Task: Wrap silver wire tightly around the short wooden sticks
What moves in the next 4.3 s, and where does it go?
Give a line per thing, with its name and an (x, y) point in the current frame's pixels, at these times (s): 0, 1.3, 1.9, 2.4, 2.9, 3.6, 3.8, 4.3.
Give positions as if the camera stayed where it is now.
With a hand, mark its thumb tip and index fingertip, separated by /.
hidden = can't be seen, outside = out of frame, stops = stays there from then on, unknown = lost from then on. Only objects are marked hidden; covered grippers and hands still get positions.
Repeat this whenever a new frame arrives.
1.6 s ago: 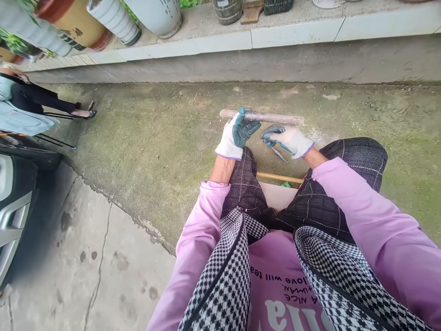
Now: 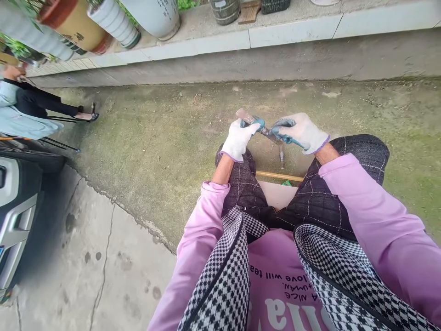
thick wooden stick wrapped with silver wire: (262, 129) (260, 126) (263, 114) (264, 130) (268, 125) (266, 132) (270, 132) (261, 120)
left hand: (262, 121)/(256, 119) (264, 122)/(257, 118) (249, 102)/(251, 106) (268, 124)/(261, 124) (250, 106)/(257, 113) (267, 125)/(261, 124) (263, 112)/(260, 120) (255, 114)/(252, 114)
right hand: (266, 133)/(273, 133) (272, 120)/(280, 122) (255, 137)/(261, 136) (277, 123)/(284, 124) (264, 131)/(270, 132) (275, 124)/(281, 125) (275, 124)/(282, 124) (255, 144)/(262, 143)

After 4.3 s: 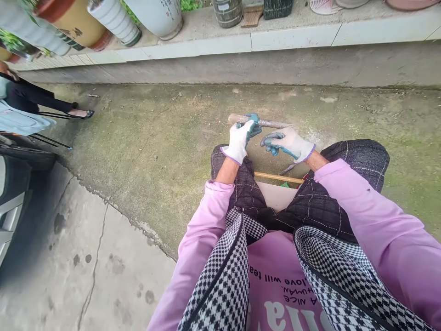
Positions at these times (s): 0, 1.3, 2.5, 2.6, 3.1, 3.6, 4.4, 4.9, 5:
thick wooden stick wrapped with silver wire: (262, 122) (262, 125) (265, 130) (267, 133) (267, 125) (264, 131) (262, 119) (272, 95) (279, 82)
left hand: (256, 116)/(253, 116) (259, 119)/(254, 118) (266, 126)/(261, 124) (269, 126)/(263, 126) (250, 109)/(256, 115) (266, 125)/(260, 122) (245, 108)/(251, 109) (253, 80)/(260, 85) (262, 68)/(266, 73)
right hand: (256, 145)/(262, 144) (261, 136)/(267, 136) (268, 133)/(275, 133) (274, 127)/(281, 129) (259, 137)/(265, 138) (269, 129)/(276, 131) (257, 151)/(263, 148) (307, 115)/(301, 118) (314, 107)/(310, 109)

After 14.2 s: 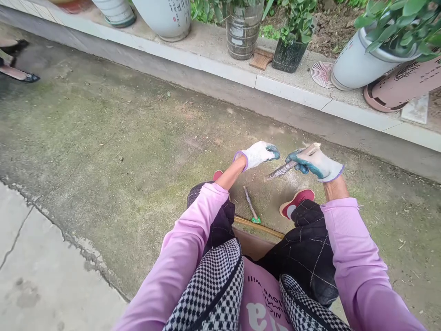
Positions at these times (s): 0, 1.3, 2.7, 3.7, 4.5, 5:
thick wooden stick wrapped with silver wire: (292, 164) (296, 139) (292, 147) (291, 157) (291, 168) (287, 159)
left hand: (275, 158)/(276, 159) (286, 166)/(284, 169) (280, 160)/(282, 164) (279, 156)/(284, 156) (275, 154)/(277, 155) (276, 149)/(277, 150)
right hand: (286, 158)/(292, 163) (304, 136)/(298, 137) (282, 150)/(283, 148) (299, 147)/(295, 150) (285, 167)/(289, 169) (292, 154)/(291, 154)

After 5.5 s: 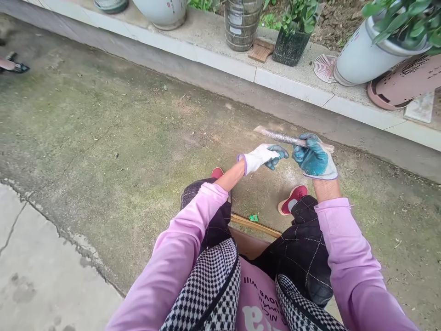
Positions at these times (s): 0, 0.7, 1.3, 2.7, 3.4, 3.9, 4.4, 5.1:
thick wooden stick wrapped with silver wire: (293, 140) (290, 153) (292, 164) (292, 155) (295, 167) (294, 146) (294, 151) (292, 156)
left hand: (283, 156)/(286, 157) (276, 156)/(276, 157) (279, 154)/(281, 154) (279, 163)/(276, 164) (279, 157)/(281, 159) (285, 161)/(283, 161) (286, 163)/(277, 163) (277, 150)/(279, 152)
right hand: (302, 139)/(301, 139) (281, 157)/(285, 158) (294, 154)/(294, 161) (285, 158)/(284, 159) (297, 160)/(300, 165) (293, 144)/(294, 145) (285, 154)/(285, 155) (288, 154)/(293, 156)

